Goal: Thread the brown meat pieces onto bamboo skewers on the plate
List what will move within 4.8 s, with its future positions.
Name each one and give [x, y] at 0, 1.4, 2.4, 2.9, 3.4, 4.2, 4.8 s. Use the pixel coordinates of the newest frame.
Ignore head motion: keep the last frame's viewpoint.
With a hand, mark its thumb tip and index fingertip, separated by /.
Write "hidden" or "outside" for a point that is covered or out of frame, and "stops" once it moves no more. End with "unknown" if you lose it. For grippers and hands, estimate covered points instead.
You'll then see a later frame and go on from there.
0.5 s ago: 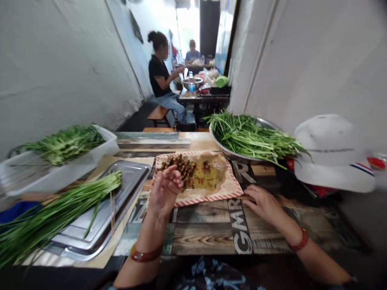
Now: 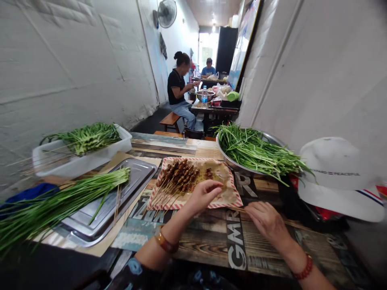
single bamboo skewer: [237, 209] [240, 210] [222, 177] [224, 176] [225, 176] [227, 176] [220, 176]
left hand: [223, 191]/[224, 187] [207, 192]/[215, 182] [206, 176]/[208, 165] unknown
right hand: [251, 213]/[245, 213] [251, 212]/[250, 214] [236, 187]/[228, 181] [237, 185]/[231, 180] [236, 185]/[231, 180] [238, 185]/[232, 180] [237, 191]/[230, 182]

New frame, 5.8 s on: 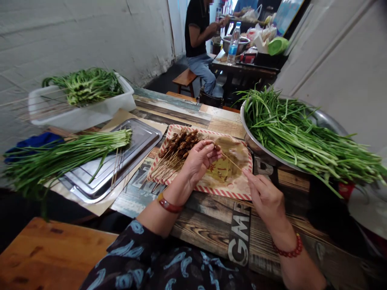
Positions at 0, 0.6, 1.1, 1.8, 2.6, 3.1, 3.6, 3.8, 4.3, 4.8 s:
single bamboo skewer: [231, 160] [231, 161] [232, 162] [231, 162] [232, 162] [232, 162] [233, 163] [233, 162] [242, 162] [242, 161]
brown meat piece: [217, 147] [218, 148] [218, 148] [217, 149] [218, 149] [220, 150] [225, 156] [226, 157] [242, 161] [241, 160]
left hand: [216, 146]/[211, 144] [217, 147]/[212, 144] [216, 147]/[212, 144] [216, 147]/[211, 143] [217, 147]/[213, 144] [221, 150]/[217, 146] [225, 154]/[221, 150] [227, 155]/[222, 152] [230, 155]/[227, 146] [216, 152]/[215, 149]
right hand: [251, 183]/[243, 170] [251, 183]/[243, 171] [251, 184]/[243, 171] [249, 184]/[242, 172] [250, 183]/[243, 172] [249, 184]/[241, 171] [249, 184]/[240, 171] [249, 183]/[240, 171] [253, 178]/[247, 173] [257, 177]/[250, 171]

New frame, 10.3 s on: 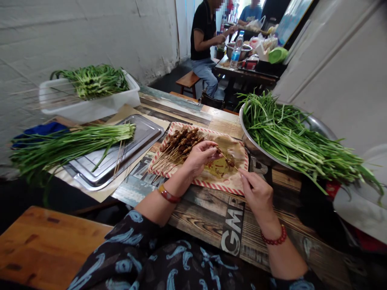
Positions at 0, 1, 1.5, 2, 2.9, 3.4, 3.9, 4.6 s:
brown meat piece: [230, 162] [229, 160] [224, 157] [223, 154] [223, 155] [224, 154] [222, 152] [226, 155]
left hand: [219, 149]/[216, 147] [221, 150]/[219, 144] [219, 146]/[219, 147] [218, 145]/[218, 145] [216, 145]/[218, 147] [216, 144]/[218, 141] [217, 145]/[219, 144] [226, 154]/[228, 151]

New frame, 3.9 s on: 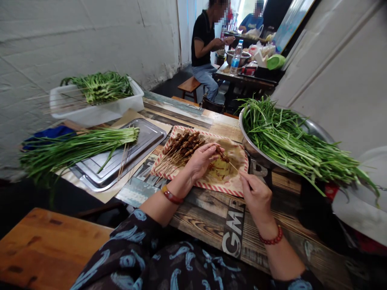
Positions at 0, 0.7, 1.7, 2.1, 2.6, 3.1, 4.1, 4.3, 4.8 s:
single bamboo skewer: [229, 161] [231, 162] [229, 160] [228, 161] [226, 160] [231, 161] [241, 154] [239, 155] [193, 159]
brown meat piece: [223, 155] [227, 157] [221, 153] [217, 151] [215, 148] [222, 152] [237, 146] [235, 146] hidden
brown meat piece: [219, 149] [221, 151] [215, 146] [213, 145] [210, 143] [216, 145] [233, 133] [231, 132] hidden
left hand: [218, 148]/[220, 147] [227, 156]/[229, 154] [215, 143]/[220, 144] [211, 142]/[213, 142] [209, 139]/[212, 139] [214, 142]/[217, 142] [225, 154]/[219, 140] [194, 150]/[191, 131] [168, 170]/[168, 149]
right hand: [243, 179]/[238, 173] [243, 177]/[238, 172] [246, 177]/[240, 174] [244, 178]/[239, 175] [244, 178]/[238, 176] [246, 176]/[240, 174] [250, 177]/[248, 175] [245, 180]/[244, 177] [185, 176]/[191, 176]

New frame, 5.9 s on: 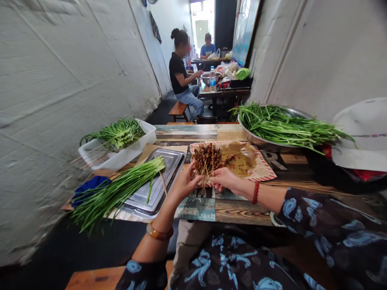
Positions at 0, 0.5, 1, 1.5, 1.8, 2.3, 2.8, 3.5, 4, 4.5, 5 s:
red-striped rectangular plate: [230, 161] [230, 161] [230, 161] [230, 161] [230, 161] [230, 161] [230, 161] [226, 162] [226, 164] [216, 160] [196, 141]
bunch of meat skewers: [207, 162] [208, 163] [208, 163] [208, 163] [209, 164] [209, 163] [208, 166] [208, 162] [206, 163] [201, 156] [184, 137]
left hand: [202, 177]/[197, 162] [204, 178]/[201, 165] [208, 183]/[208, 174] [209, 190]/[210, 186] [207, 185]/[207, 179] [212, 190]/[214, 184] [202, 186]/[203, 179] [190, 170]/[184, 164] [189, 168]/[186, 164] [170, 176]/[162, 167] [152, 197]/[146, 186]
right hand: [208, 182]/[210, 183] [212, 176]/[212, 180] [211, 176]/[210, 175] [211, 178]/[207, 178] [215, 178]/[212, 174] [213, 179]/[210, 174] [217, 180]/[217, 183] [262, 167]/[263, 158] [253, 168]/[252, 169] [244, 168]/[242, 168] [217, 145]/[218, 144]

